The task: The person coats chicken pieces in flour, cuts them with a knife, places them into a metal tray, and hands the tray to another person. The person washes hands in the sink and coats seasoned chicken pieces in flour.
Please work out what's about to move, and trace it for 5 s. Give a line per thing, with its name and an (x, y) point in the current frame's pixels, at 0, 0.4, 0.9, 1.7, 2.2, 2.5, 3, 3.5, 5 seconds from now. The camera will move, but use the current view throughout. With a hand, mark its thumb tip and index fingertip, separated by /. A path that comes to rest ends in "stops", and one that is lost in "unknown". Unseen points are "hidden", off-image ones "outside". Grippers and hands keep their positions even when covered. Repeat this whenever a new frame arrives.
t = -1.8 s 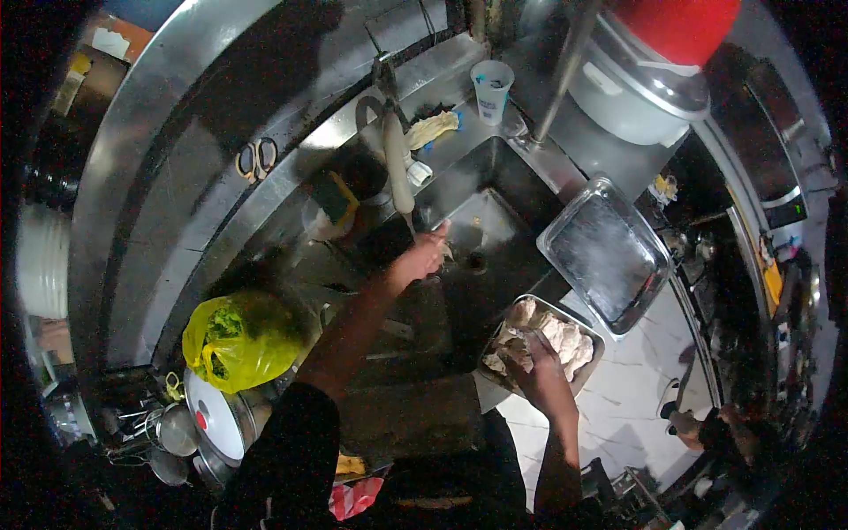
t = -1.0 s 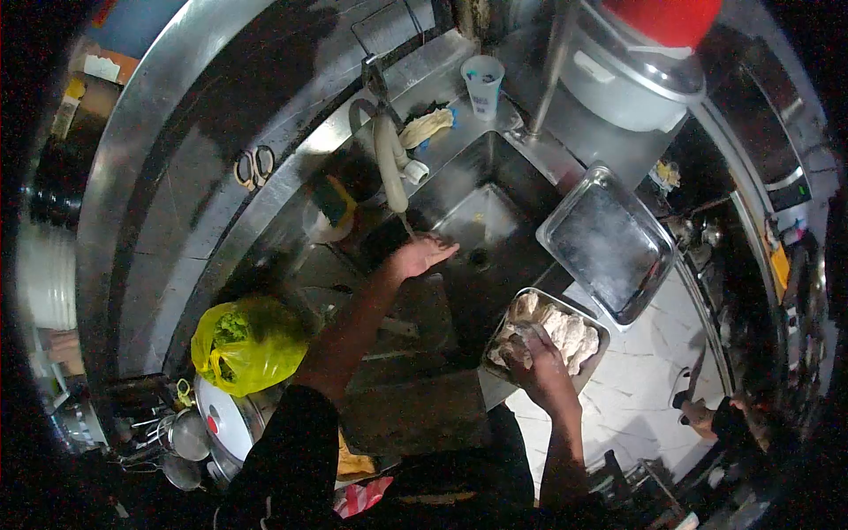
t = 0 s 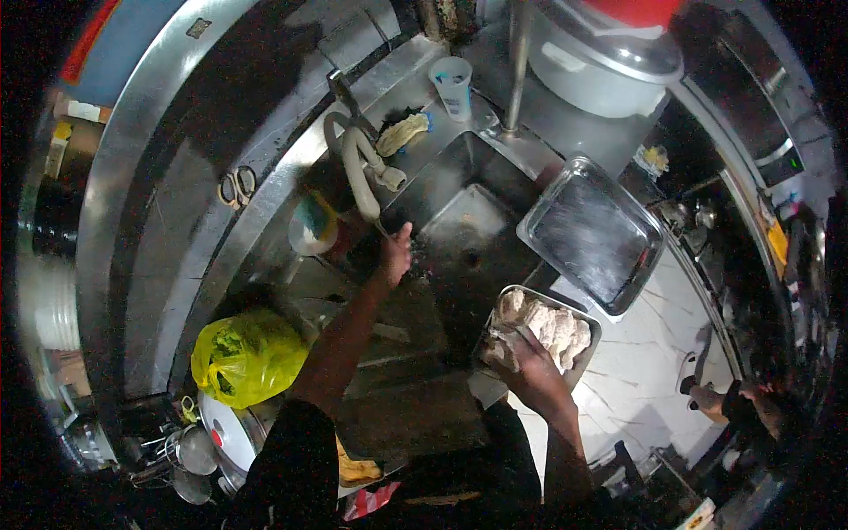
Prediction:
left hand: (406, 225)/(409, 233) (411, 221)/(424, 223) (395, 229)/(408, 235) (389, 185)/(402, 177) (387, 177)/(393, 174) (381, 184)/(392, 177) (377, 247)/(395, 252) (395, 235)/(399, 233) (406, 193)/(400, 185)
right hand: (500, 364)/(504, 332) (502, 361)/(508, 335) (496, 362)/(499, 333) (503, 365)/(502, 336) (514, 349)/(514, 311) (522, 351)/(521, 314) (502, 366)/(487, 345) (487, 384)/(489, 355) (517, 299)/(515, 271)

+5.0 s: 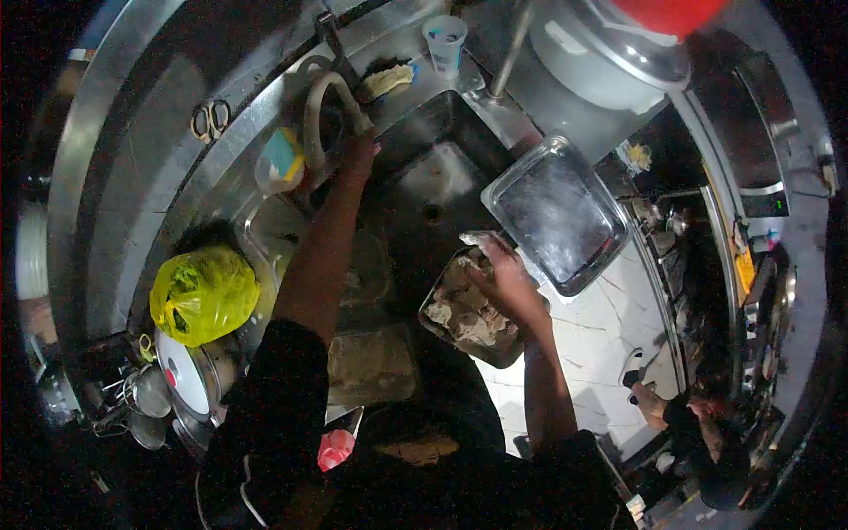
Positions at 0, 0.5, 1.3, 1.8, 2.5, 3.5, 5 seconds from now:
metal tray of flour-coated chicken: (477, 309) (477, 309) (477, 309) (477, 309) (485, 305) (506, 298) (734, 421)
left hand: (379, 141)/(373, 133) (378, 149)/(381, 131) (360, 178)/(350, 183) (368, 225)/(371, 218) (459, 231)/(452, 236) (547, 191)/(541, 197) (754, 391)/(744, 399)
right hand: (469, 263)/(471, 236) (448, 248)/(451, 226) (443, 315)/(457, 293) (488, 443)/(498, 437) (519, 441)/(522, 435) (559, 425)/(558, 425) (560, 456)/(556, 456)

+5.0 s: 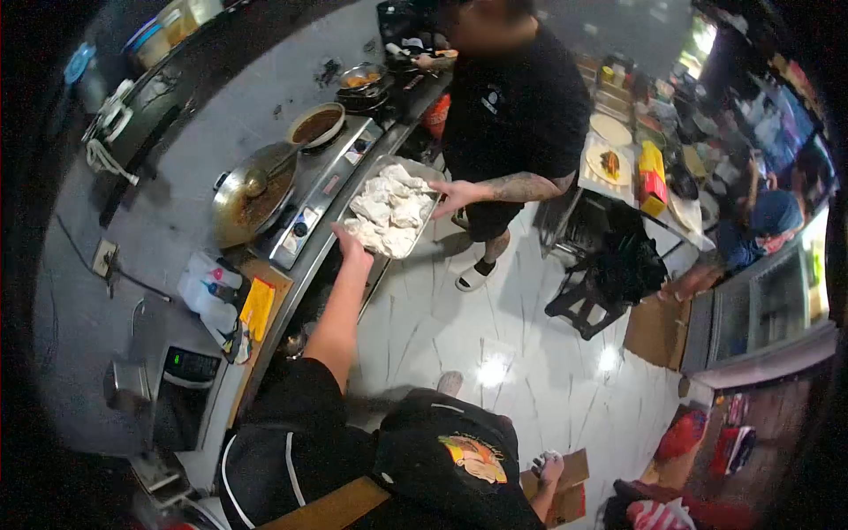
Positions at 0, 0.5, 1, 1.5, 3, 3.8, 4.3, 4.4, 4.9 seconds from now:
metal tray of flour-coated chicken: (391, 208) (416, 158) (420, 140) hidden hidden hidden hidden hidden hidden
left hand: (333, 221)/(359, 209) (368, 160)/(392, 157) (429, 244)/(436, 251) (603, 498)/(593, 497) outside outside outside outside outside
right hand: (547, 453)/(550, 451) (526, 496)/(529, 496) (515, 514)/(520, 513) outside unknown

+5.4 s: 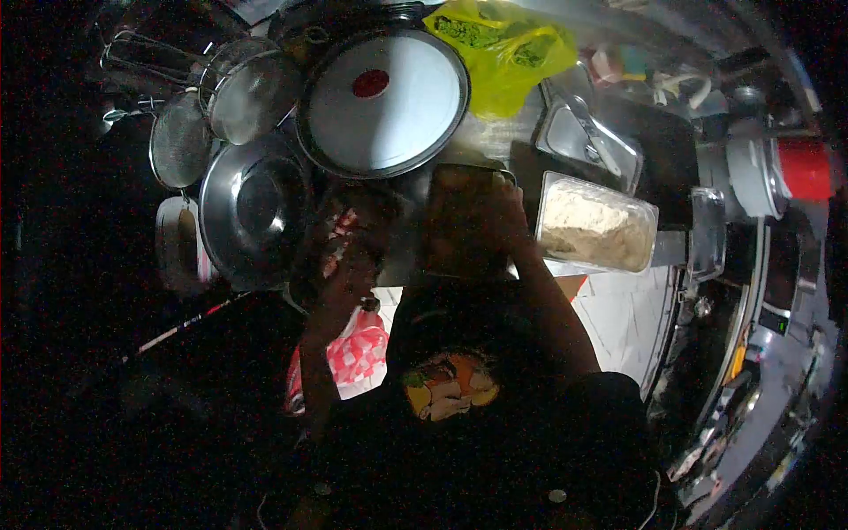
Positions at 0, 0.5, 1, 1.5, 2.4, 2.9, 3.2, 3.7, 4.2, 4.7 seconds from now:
left hand: (366, 285)/(375, 275) (308, 264)/(315, 256) (308, 255)/(317, 247) (314, 257)/(322, 247) (416, 286)/(420, 267) (447, 303)/(454, 282) (446, 291)/(449, 271) (454, 243)/(457, 216) (444, 152)/(456, 148) (459, 168)/(454, 163)
right hand: (487, 210)/(488, 188) (495, 205)/(494, 188) (486, 205)/(496, 190) (483, 211)/(500, 188) (469, 230)/(491, 205) (473, 239)/(479, 221) (481, 234)/(486, 224) (475, 256)/(472, 238) (480, 230)/(503, 205) (485, 200)/(507, 182)

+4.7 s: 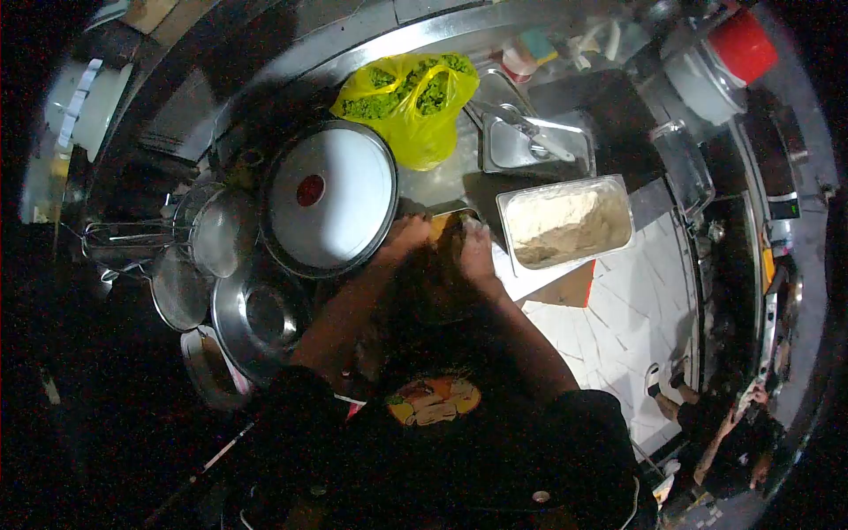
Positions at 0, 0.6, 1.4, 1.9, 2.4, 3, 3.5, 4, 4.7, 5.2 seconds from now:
orange seasoned chicken piece: hidden hidden hidden hidden hidden (440, 252) (451, 248) (441, 248) (454, 272) (459, 284)
left hand: (424, 220)/(419, 217) (426, 230)/(434, 212) (429, 225)/(431, 204) (434, 243)/(435, 219) (431, 262)/(438, 217) (429, 258)/(431, 244) (434, 257)/(434, 237) (438, 257)/(435, 242) (456, 284)/(449, 249) (454, 297)/(450, 269)
right hand: (455, 242)/(469, 218) (438, 239)/(463, 213) (428, 237)/(454, 214) (433, 239)/(446, 214) (438, 242)/(445, 222) (445, 261)/(451, 243) (463, 265)/(459, 254) (471, 278)/(481, 264) (468, 283)/(472, 258) (473, 299)/(476, 272)

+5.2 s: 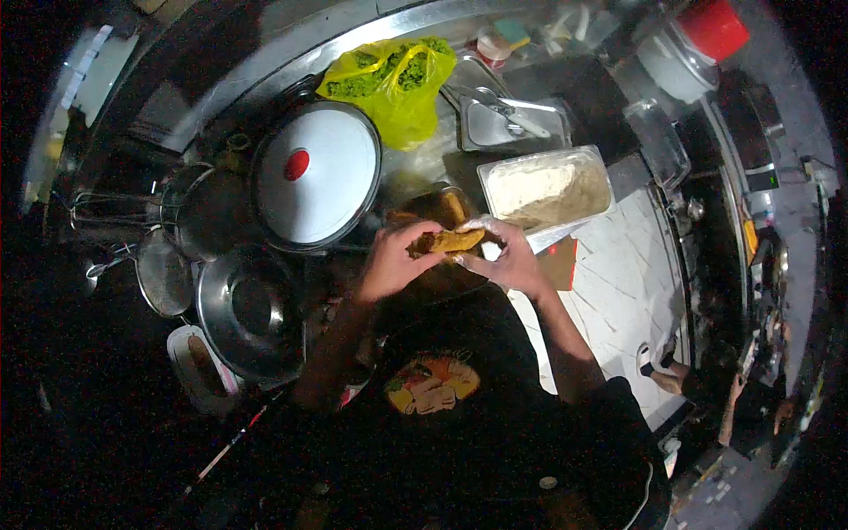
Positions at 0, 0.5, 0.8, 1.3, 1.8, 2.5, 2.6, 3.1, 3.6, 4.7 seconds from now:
orange seasoned chicken piece: (448, 242) (456, 245) (458, 236) (490, 185) (555, 171) (514, 196) (514, 197) (513, 185) (511, 195) (512, 193)
left hand: (444, 257)/(438, 230) (446, 259)/(441, 234) (445, 252)/(440, 220) (426, 183)/(430, 179) (425, 217)/(427, 216) (429, 225)/(417, 210) (428, 223)/(416, 209) (496, 203)/(501, 177) (521, 227)/(517, 199) (528, 216)/(515, 196)
right hand: (463, 256)/(464, 228) (466, 261)/(470, 234) (473, 243)/(469, 212) (502, 183)/(497, 170) (578, 173)/(577, 156) (539, 194)/(544, 178) (537, 198)/(536, 184) (529, 200)/(514, 189) (553, 208)/(534, 202) (544, 210)/(531, 203)

